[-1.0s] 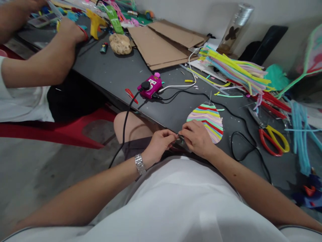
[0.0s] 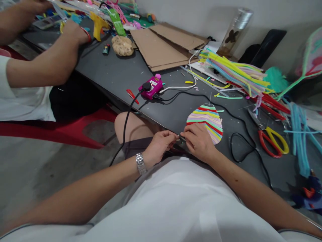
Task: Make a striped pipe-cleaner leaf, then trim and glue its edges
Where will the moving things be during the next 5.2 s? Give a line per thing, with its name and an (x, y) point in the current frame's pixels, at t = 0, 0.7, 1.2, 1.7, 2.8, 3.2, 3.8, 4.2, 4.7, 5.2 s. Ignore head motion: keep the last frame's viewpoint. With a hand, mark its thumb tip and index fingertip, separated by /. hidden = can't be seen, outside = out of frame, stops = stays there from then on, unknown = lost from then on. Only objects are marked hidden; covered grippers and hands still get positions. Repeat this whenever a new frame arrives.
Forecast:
thin metal wire: (179, 137) (181, 139) (180, 139) (180, 139) (207, 169) (210, 162) (208, 160) (206, 159) (208, 143) (210, 134)
left hand: (180, 137)/(177, 139) (181, 139)/(179, 141) (180, 140)/(178, 142) (183, 140)/(177, 143) (208, 170)/(202, 173) (202, 167)/(195, 168) (199, 166)/(192, 165) (206, 162)/(200, 164) (200, 141)/(196, 147) (207, 136)/(206, 134)
right hand: (186, 137)/(180, 136) (187, 138)/(181, 138) (185, 138)/(180, 138) (184, 139)/(181, 140) (213, 167)/(209, 172) (231, 162)/(222, 169) (229, 158)/(223, 162) (216, 161)/(209, 168) (222, 146)/(217, 153) (214, 135)/(212, 139)

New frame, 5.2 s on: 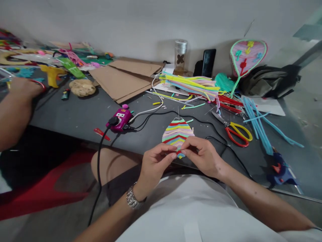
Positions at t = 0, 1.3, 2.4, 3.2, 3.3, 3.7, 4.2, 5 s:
striped pipe-cleaner leaf: (179, 136) (179, 136) (186, 148) (162, 104) (164, 105) (170, 121) (164, 135) (164, 130)
thin metal wire: (179, 151) (179, 126) (190, 127) (145, 96) (149, 97) (157, 123) (165, 146) (167, 147)
short mint-green pipe-cleaner scrap: (189, 121) (189, 121) (189, 121) (186, 124) (188, 121) (193, 106) stops
left hand: (177, 154)/(177, 150) (173, 123)/(172, 127) (190, 124)/(188, 128) (153, 102)/(154, 102) (157, 102)/(158, 102) (166, 129)/(169, 130) (146, 158)/(148, 155) (161, 150)/(159, 150)
right hand: (183, 151)/(181, 155) (189, 128)/(186, 134) (197, 135)/(196, 139) (188, 131)/(188, 131) (187, 122)/(187, 121) (194, 135)/(196, 135) (184, 139)/(184, 143) (175, 147)/(177, 151)

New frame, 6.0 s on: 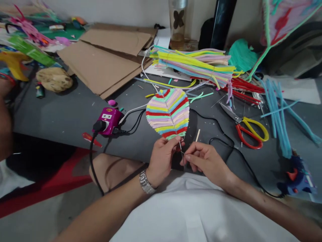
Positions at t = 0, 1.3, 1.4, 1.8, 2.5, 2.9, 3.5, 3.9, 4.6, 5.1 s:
striped pipe-cleaner leaf: (169, 113) (164, 111) (163, 110) (163, 110) (159, 111) (159, 111) (156, 111) (155, 112) (157, 116) (158, 116)
thin metal wire: (182, 153) (185, 136) (184, 136) (182, 137) (181, 140) (182, 142) (187, 149) (188, 148) stops
left hand: (183, 136)/(181, 141) (187, 135)/(187, 134) (186, 135)/(186, 134) (184, 133)/(185, 138) (179, 131)/(179, 134) (180, 131)/(181, 134) (178, 130)/(178, 132) (178, 129)/(179, 133) (179, 131)/(181, 133) (179, 132)/(181, 134)
right hand: (184, 156)/(187, 159) (189, 141)/(186, 144) (188, 140)/(185, 144) (188, 140)/(183, 146) (181, 146)/(186, 148) (182, 146)/(189, 147) (192, 163)/(195, 162) (194, 160)/(197, 161) stops

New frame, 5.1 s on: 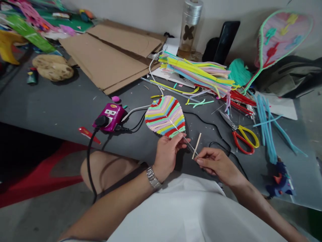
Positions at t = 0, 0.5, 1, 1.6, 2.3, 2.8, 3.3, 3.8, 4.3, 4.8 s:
striped pipe-cleaner leaf: (166, 116) (166, 115) (166, 112) (168, 114) (168, 115) (169, 114) (172, 117) (174, 117) (174, 117) (176, 118)
left hand: (186, 133)/(185, 136) (186, 132)/(185, 135) (188, 134)/(186, 137) (189, 135)/(187, 138) (189, 135)/(188, 139) (190, 136)/(188, 139) stops
right hand: (195, 161)/(198, 162) (196, 160)/(197, 161) (197, 161)/(197, 160) (195, 157)/(196, 160) (195, 161)/(197, 162) (194, 165)/(195, 164) (193, 165)/(196, 165) (190, 165)/(195, 167) (191, 164)/(194, 163) (192, 161)/(194, 161)

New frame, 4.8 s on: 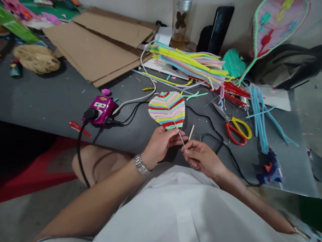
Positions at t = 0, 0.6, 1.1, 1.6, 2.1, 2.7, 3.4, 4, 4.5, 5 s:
striped pipe-cleaner leaf: (168, 110) (170, 110) (171, 108) (175, 119) (175, 120) (172, 119) (171, 121) stops
thin metal wire: (183, 143) (182, 143) (175, 146) (146, 154) (151, 133) (147, 134) (140, 140) (149, 143) (150, 150) (156, 142)
left hand: (182, 129)/(181, 130) (183, 130)/(181, 131) (180, 131)/(176, 132) (164, 141)/(161, 139) (149, 138)/(150, 133) (145, 133)/(147, 135) (132, 139)/(136, 140) (137, 145)/(140, 147) (136, 152)/(138, 156) (156, 146)/(156, 145)
right hand: (183, 151)/(185, 152) (181, 151)/(183, 151) (182, 146)/(183, 145) (164, 131)/(162, 134) (159, 131)/(160, 133) (152, 130)/(153, 134) (161, 132)/(165, 134) (162, 140)/(160, 145) (165, 146)/(164, 152) (151, 137)/(158, 137)

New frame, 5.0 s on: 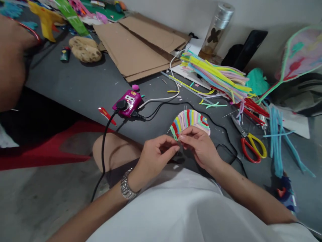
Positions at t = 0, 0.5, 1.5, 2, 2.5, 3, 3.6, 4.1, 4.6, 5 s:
thin metal wire: (180, 143) (184, 146) (225, 146) (241, 152) (295, 207) outside outside outside (214, 158) hidden
red and yellow scissors: (248, 141) (248, 141) (248, 141) (246, 140) outside outside outside outside (256, 149) (259, 146)
left hand: (179, 146)/(178, 146) (187, 154)/(182, 155) (221, 155)/(213, 155) (240, 159)/(229, 158) (291, 214)/(273, 204) outside outside outside (210, 163)/(205, 164) (193, 147)/(192, 152)
right hand: (178, 137)/(182, 139) (183, 135)/(187, 136) (234, 147)/(230, 148) (253, 155)/(253, 149) outside outside outside outside (250, 152)/(257, 155) (248, 154)/(245, 154)

